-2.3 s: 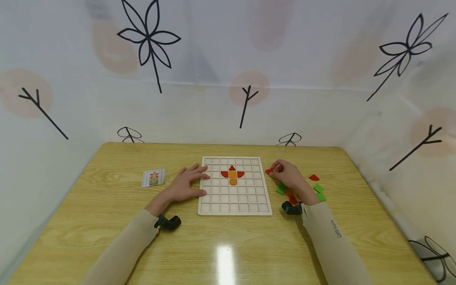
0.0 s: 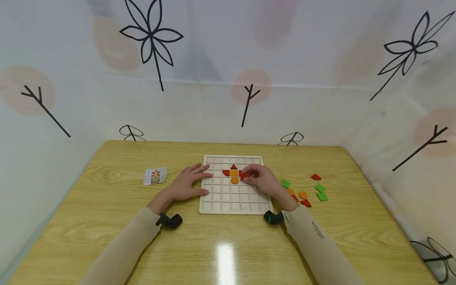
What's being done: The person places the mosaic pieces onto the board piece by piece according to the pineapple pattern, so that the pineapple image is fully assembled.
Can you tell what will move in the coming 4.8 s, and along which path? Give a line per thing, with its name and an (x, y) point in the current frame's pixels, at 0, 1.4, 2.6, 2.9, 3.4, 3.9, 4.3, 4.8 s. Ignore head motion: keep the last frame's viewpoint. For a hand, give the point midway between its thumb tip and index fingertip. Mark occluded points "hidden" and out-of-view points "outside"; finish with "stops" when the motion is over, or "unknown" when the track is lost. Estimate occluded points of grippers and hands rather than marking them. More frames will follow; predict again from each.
red quarter-circle piece: (306, 203) (306, 203) (306, 203) (306, 203) (306, 202) (306, 202) (294, 196) (254, 184)

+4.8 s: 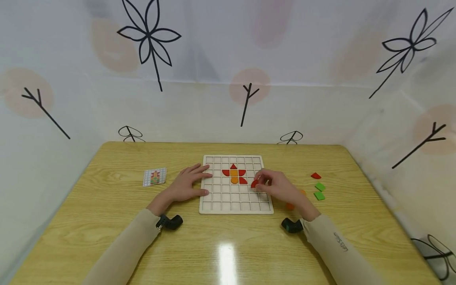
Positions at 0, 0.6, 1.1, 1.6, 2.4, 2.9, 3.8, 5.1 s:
red quarter-circle piece: (254, 184) (228, 178) (227, 180) stops
green square piece: (285, 183) (285, 183) (285, 183) (285, 183) (285, 183) (285, 183) (286, 181) (238, 188)
right hand: (265, 185) (241, 179) (237, 180) (236, 180) (277, 169) (294, 178) (294, 180) (249, 188)

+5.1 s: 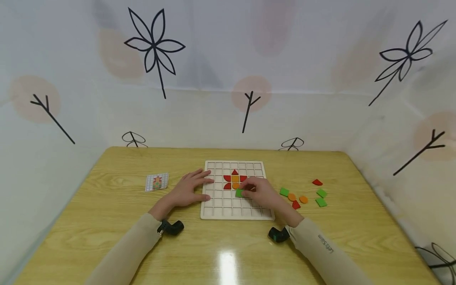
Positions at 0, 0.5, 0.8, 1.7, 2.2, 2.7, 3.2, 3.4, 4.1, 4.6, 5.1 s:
orange round piece: (304, 199) (304, 199) (304, 199) (304, 199) (304, 199) (304, 199) (303, 198) (303, 198) (279, 193) (256, 191) (247, 195)

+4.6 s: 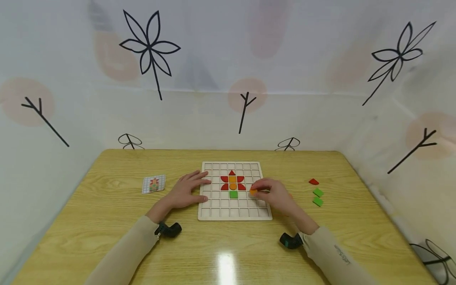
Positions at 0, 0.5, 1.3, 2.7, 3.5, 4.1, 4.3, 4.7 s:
orange round piece: (254, 192) (244, 196) stops
orange round piece: (288, 197) (288, 197) (288, 197) (289, 197) (284, 188) (243, 190) (232, 191) (226, 194)
right hand: (261, 194) (253, 198) (254, 195) (298, 197) (293, 187) (253, 190) (241, 191) (236, 194)

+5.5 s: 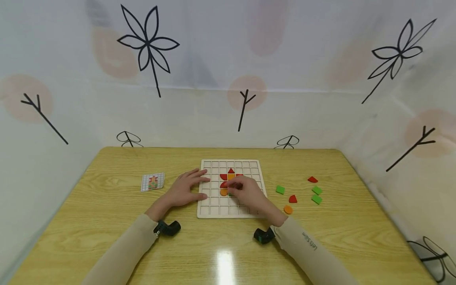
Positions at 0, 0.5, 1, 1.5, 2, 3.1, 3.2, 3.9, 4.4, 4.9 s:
orange round piece: (288, 210) (288, 210) (288, 210) (287, 208) (283, 206) (236, 201) stops
right hand: (236, 189) (264, 187) (291, 201) (293, 209) (289, 205) (243, 201) (243, 202) (241, 203) (244, 202) (274, 187)

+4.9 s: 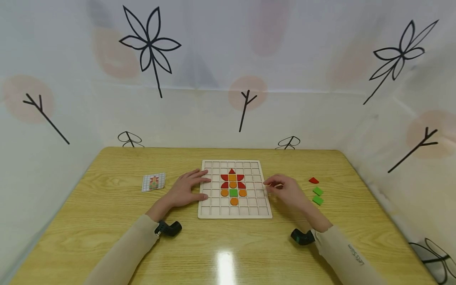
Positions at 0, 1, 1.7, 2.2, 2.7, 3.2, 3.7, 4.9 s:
green square piece: (281, 190) (281, 190) (282, 190) (277, 189) (261, 191) (248, 198) (245, 200) (244, 201)
right hand: (275, 188) (289, 189) (290, 190) (286, 188) (271, 189) (258, 198) (255, 199) unknown

